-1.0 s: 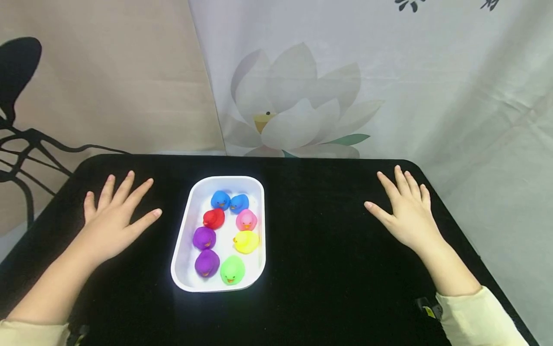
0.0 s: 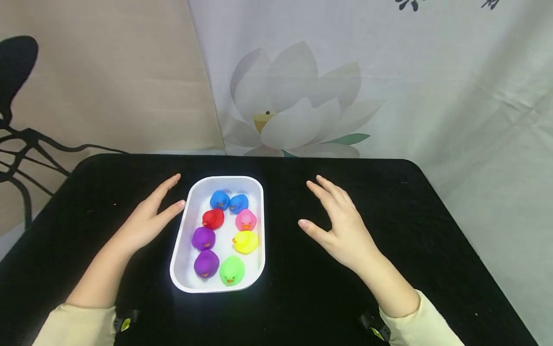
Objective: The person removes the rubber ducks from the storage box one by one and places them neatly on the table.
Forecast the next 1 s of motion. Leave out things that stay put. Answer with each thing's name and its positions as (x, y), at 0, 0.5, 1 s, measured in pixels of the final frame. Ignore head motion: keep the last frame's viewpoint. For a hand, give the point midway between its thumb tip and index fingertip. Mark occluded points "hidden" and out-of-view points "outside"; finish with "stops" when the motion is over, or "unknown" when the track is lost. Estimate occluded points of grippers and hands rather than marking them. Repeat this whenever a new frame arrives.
left hand: (177, 189) (181, 200) (182, 212)
right hand: (298, 201) (255, 216) (214, 241)

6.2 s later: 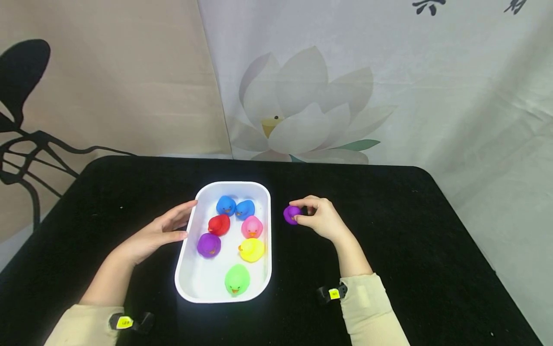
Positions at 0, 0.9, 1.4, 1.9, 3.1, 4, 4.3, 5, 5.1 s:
right hand: (287, 211) (287, 214) (285, 208) (270, 211) (225, 267) (227, 282) (226, 283) (225, 275) (224, 273)

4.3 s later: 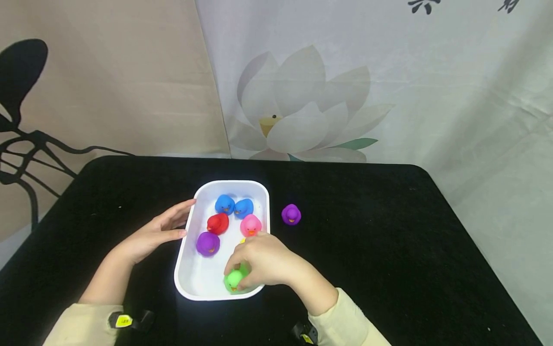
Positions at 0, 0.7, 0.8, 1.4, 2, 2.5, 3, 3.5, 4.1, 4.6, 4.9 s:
green rubber duck: (236, 279) (234, 271) (234, 269) (236, 254) (261, 229) (288, 214) (304, 211) (310, 212) stops
right hand: (225, 281) (224, 273) (223, 270) (229, 257) (254, 233) (282, 215) (299, 211) (305, 212) stops

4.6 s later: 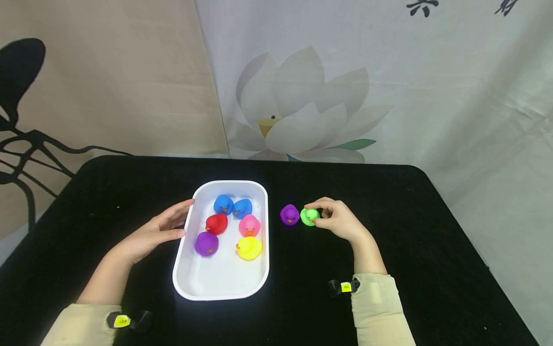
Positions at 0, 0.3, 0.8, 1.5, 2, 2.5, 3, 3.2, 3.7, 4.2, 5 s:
yellow rubber duck: (250, 248) (250, 248) (250, 248) (250, 248) (250, 248) (250, 248) (248, 249) (248, 249) (246, 250) (244, 246) (257, 228)
right hand: (305, 216) (305, 214) (293, 207) (262, 220) (245, 233) (237, 239) (236, 244) (236, 246) (235, 246) (235, 240) (251, 226)

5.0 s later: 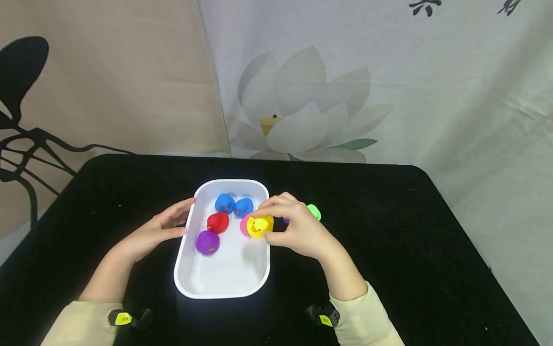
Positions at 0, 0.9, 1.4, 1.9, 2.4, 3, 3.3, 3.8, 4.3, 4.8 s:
yellow rubber duck: (260, 226) (293, 209) (312, 202) (329, 203) (334, 208) (333, 213) stops
right hand: (252, 225) (289, 209) (309, 203) (325, 202) (330, 206) (328, 212) (326, 215) (326, 215) (327, 203) (300, 198)

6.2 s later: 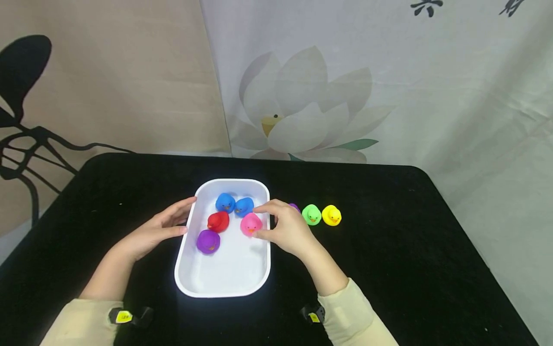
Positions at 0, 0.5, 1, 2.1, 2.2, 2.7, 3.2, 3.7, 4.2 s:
pink rubber duck: (251, 225) (251, 225) (251, 226) (250, 225) (250, 223) (253, 216) (266, 206) (291, 198) (322, 196)
right hand: (248, 222) (246, 222) (245, 225) (243, 222) (243, 221) (247, 215) (259, 206) (286, 199) (319, 196)

